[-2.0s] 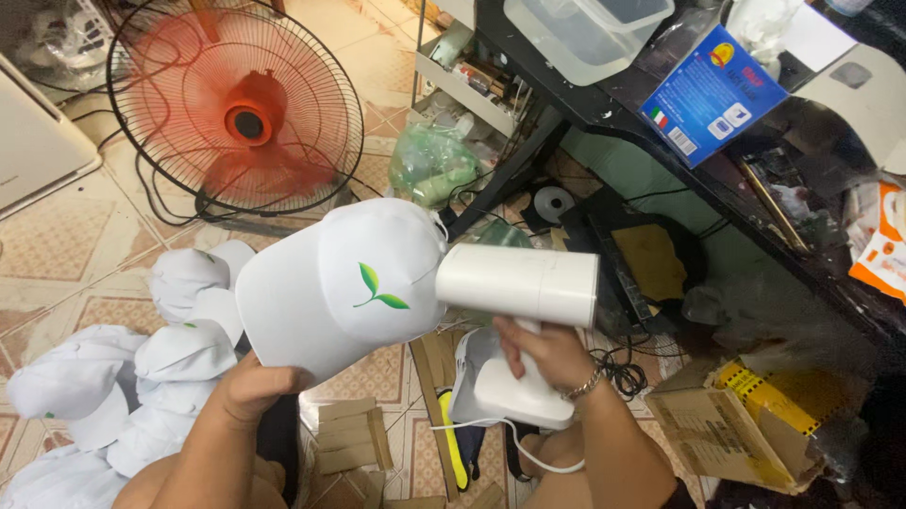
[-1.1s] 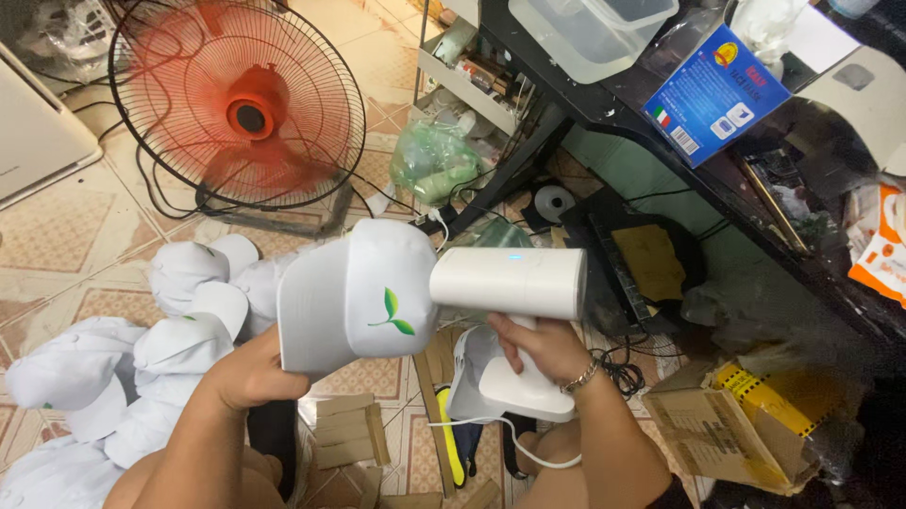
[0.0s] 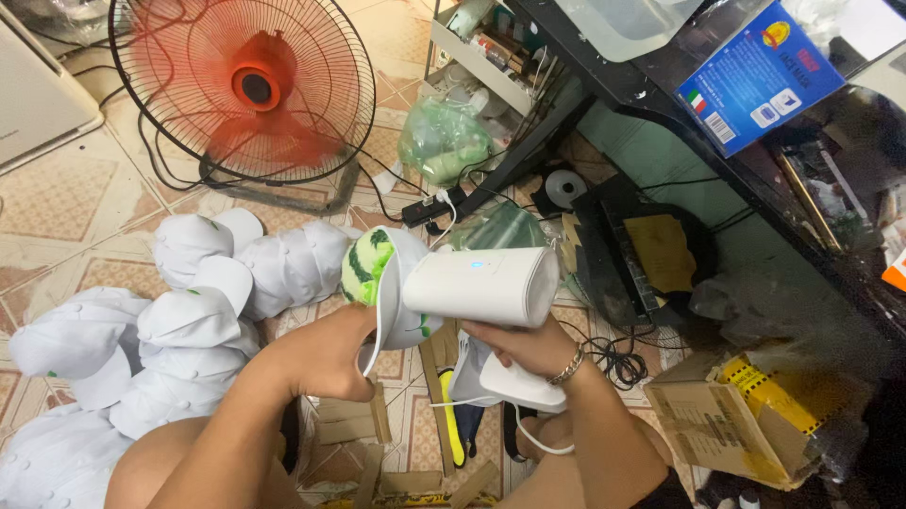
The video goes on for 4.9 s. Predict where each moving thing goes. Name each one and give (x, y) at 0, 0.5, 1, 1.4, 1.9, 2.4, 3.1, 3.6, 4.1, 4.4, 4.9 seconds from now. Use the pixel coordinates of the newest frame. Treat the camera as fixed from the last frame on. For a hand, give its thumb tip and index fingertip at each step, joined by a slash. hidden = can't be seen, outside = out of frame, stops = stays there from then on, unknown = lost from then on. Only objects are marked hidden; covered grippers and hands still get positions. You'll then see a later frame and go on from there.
white cap with green sprout logo: (399, 297) (401, 300) (399, 303) (395, 298) (378, 287) (365, 279) (353, 275) (358, 265) (342, 257) (340, 247) (320, 259)
white handheld garment steamer: (484, 303) (501, 296) (504, 292) (515, 290) (512, 291) (536, 303) (548, 303) (530, 314) (529, 299) (535, 310) (579, 347)
watermelon plush and green and brown cloth bundle: (368, 266) (372, 268) (373, 273) (364, 259) (356, 227) hidden hidden hidden hidden hidden hidden
left hand: (368, 389)/(390, 336) (365, 388)/(398, 338) (365, 391)/(397, 341) (353, 391)/(383, 343) (331, 381)/(364, 323) (308, 377)/(344, 327) (311, 353)/(345, 305) (344, 332)/(365, 281) (240, 274)/(303, 242) (197, 273)/(275, 231) (159, 264)/(234, 220)
right hand: (472, 323)/(475, 316) (476, 316)/(481, 312) (480, 314)/(486, 311) (494, 310)/(501, 321) (496, 308)/(504, 326) (509, 312)/(515, 328) (511, 312)/(512, 320) (485, 319)/(490, 328) (489, 307)/(491, 328) (489, 316)/(488, 333) (505, 336)/(495, 333)

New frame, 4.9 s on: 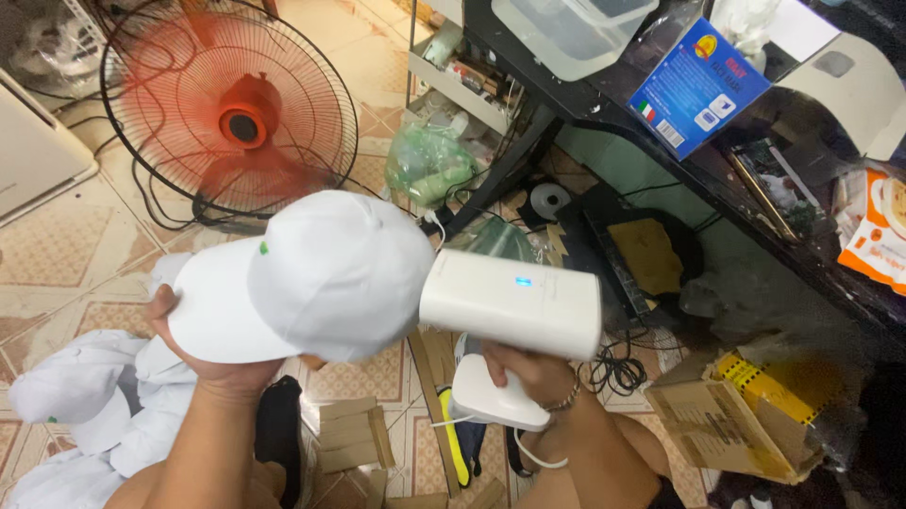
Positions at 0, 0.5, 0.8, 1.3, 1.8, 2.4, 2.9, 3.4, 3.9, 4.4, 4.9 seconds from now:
white cap with green sprout logo: (311, 280) (302, 357) (276, 337) (267, 332) (242, 331) (195, 275) (246, 284) (261, 308) (260, 307) (262, 318) (268, 334)
white handheld garment steamer: (510, 320) (499, 333) (494, 327) (488, 319) (482, 340) (416, 323) (359, 415) (361, 411) (354, 415) stops
long brown cardboard strip: (432, 410) (432, 410) (432, 410) (432, 410) (432, 410) (432, 410) (432, 410) (432, 410) (370, 310) (375, 336) (380, 375)
left hand: (160, 294)/(229, 249) (148, 322)/(211, 273) (122, 332)/(187, 275) (108, 347)/(174, 279) (82, 349)/(166, 267) (81, 325)/(143, 265) (226, 326)/(233, 279) (240, 328)/(248, 302) (248, 322)/(251, 301) (254, 337)/(257, 310) (255, 353)/(268, 333)
right hand: (492, 341)/(483, 340) (486, 369)/(491, 377) (484, 359)/(485, 365) (476, 358)/(482, 368) (476, 368)/(475, 368) (402, 341)/(408, 344) (368, 438)/(370, 412) (382, 402)/(379, 392) (396, 372)/(405, 373) (395, 356)/(403, 354) (382, 371)/(385, 354)

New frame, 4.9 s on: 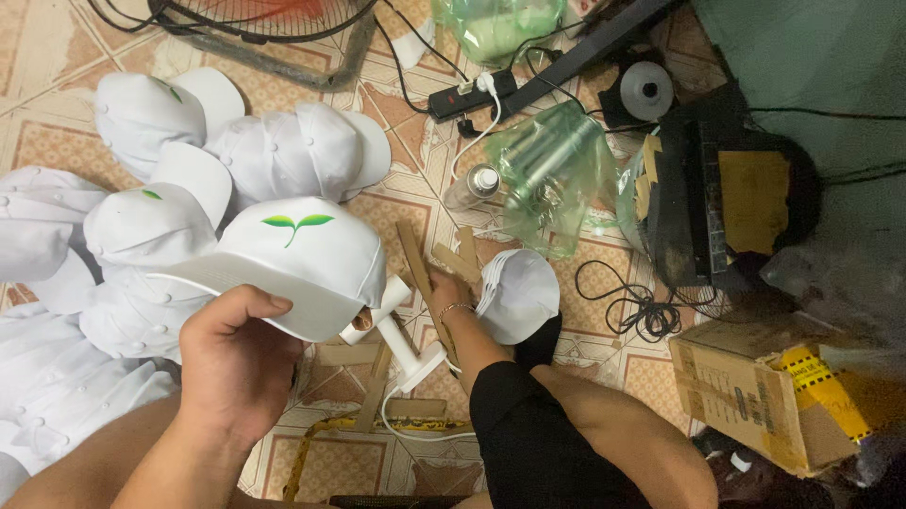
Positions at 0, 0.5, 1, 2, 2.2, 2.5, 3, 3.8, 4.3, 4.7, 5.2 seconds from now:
white cap with green sprout logo: (290, 264) (301, 259) (315, 250) outside outside outside outside (486, 466) outside outside outside
small brown cardboard piece: hidden (450, 252) (450, 247) outside outside outside (575, 508) outside outside outside outside
left hand: (272, 299)/(289, 257) (284, 299)/(300, 256) (317, 277)/(332, 240) outside outside outside outside outside outside outside outside
right hand: (416, 275)/(420, 254) (437, 272)/(440, 253) (429, 280)/(443, 237) outside outside outside outside outside outside outside outside

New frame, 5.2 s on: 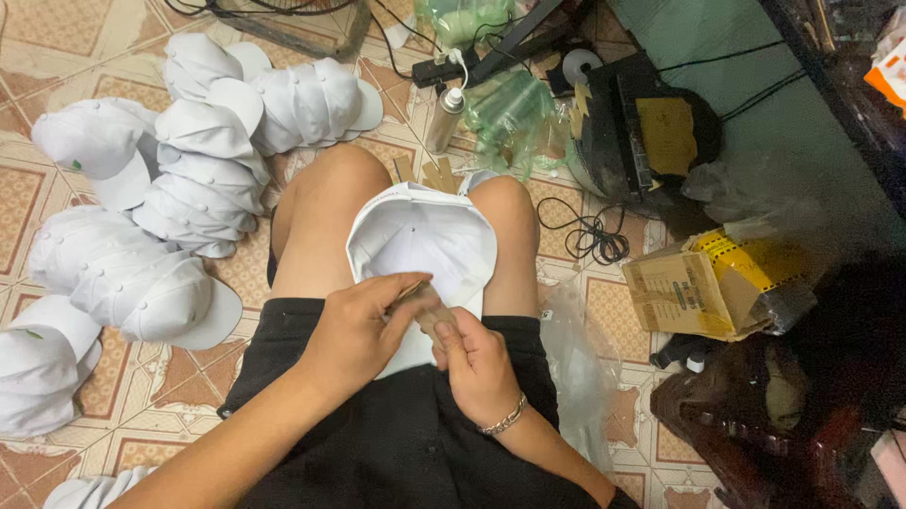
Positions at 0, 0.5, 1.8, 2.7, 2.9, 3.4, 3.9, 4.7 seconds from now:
white cap with green sprout logo: (420, 269) (420, 269) (417, 279) (423, 283) (436, 288) (425, 267) (427, 279) (427, 286)
small brown cardboard piece: (425, 308) (427, 308) (415, 283) (418, 317) (416, 315) (424, 288) (423, 288) (433, 290)
left hand: (419, 303)/(422, 280) (414, 317)/(429, 293) (385, 324)/(386, 312) (385, 314)/(352, 295) (382, 323)/(348, 320) (386, 281)/(344, 268) (364, 268)/(377, 236) (376, 346)/(418, 271)
right hand: (440, 323)/(432, 332) (444, 322)/(443, 317) (433, 287)/(434, 277) (424, 331)/(425, 319) (427, 343)/(434, 320) (465, 284)/(488, 261) (495, 272)/(485, 250) (485, 307)/(459, 268)

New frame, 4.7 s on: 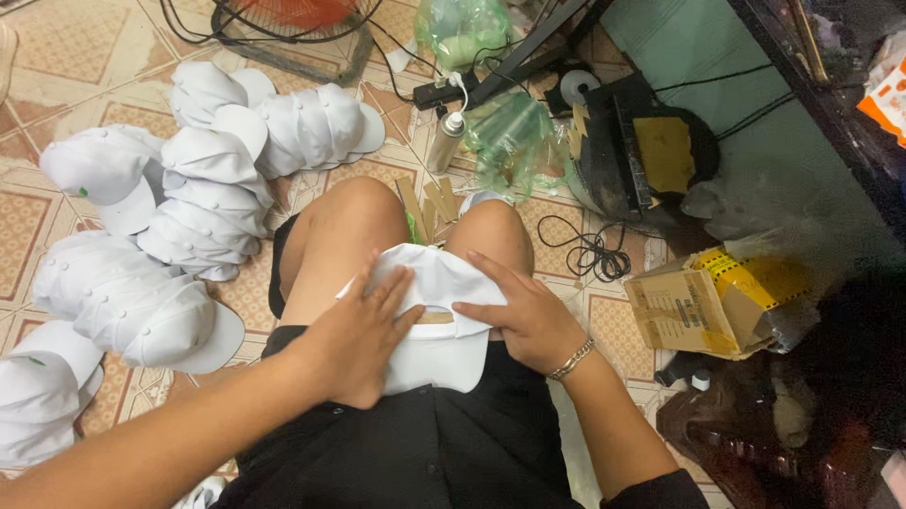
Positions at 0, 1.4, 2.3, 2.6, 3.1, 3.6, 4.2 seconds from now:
white cap with green sprout logo: (428, 314) (365, 266) (335, 187) (340, 200) (326, 153) (335, 185) (348, 224)
silver aerosol spray can: (446, 143) (446, 143) (437, 140) (435, 140) (439, 149) (433, 290) (441, 308)
left hand: (377, 374)/(419, 297) (302, 196)/(343, 215) (323, 205)/(317, 178) (328, 219)/(326, 190) (319, 174)/(304, 143) (326, 248)/(306, 177) (307, 240)/(312, 197)
right hand: (485, 333)/(460, 295) (431, 215)/(405, 206) (442, 112)/(456, 128) (443, 117)/(453, 133) (434, 147)/(451, 150) (423, 299)/(450, 308) (488, 332)/(522, 322)

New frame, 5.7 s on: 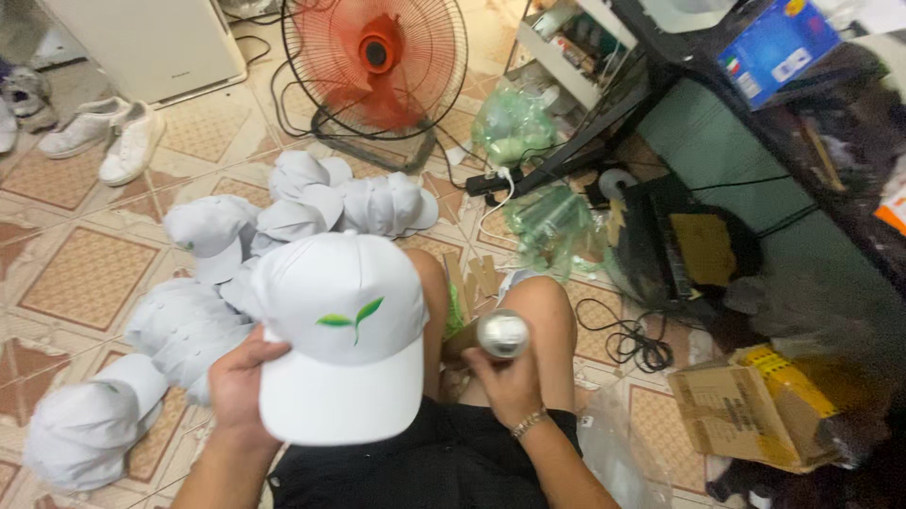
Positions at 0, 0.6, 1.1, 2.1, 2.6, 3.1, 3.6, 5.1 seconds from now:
white cap with green sprout logo: (343, 336) (345, 415) (319, 330) (249, 316) (269, 306) (287, 308) (292, 232) (124, 232)
silver aerosol spray can: (488, 339) (537, 417) (489, 343) (360, 341) (357, 303) (358, 326) (511, 308) hidden
left hand: (276, 345)/(308, 300) (302, 475)/(320, 426) (256, 403)/(292, 322) (159, 410)/(211, 306) (281, 405)/(294, 349) (299, 400)/(312, 349) (240, 264)/(261, 209) (61, 249)/(59, 261)
right hand: (469, 353)/(495, 316) (563, 382)/(604, 329) (466, 357)/(504, 302) (358, 361)/(363, 304) (355, 316)/(363, 257) (362, 341)/(367, 286) (492, 302)/(529, 281) (409, 347)/(421, 324)

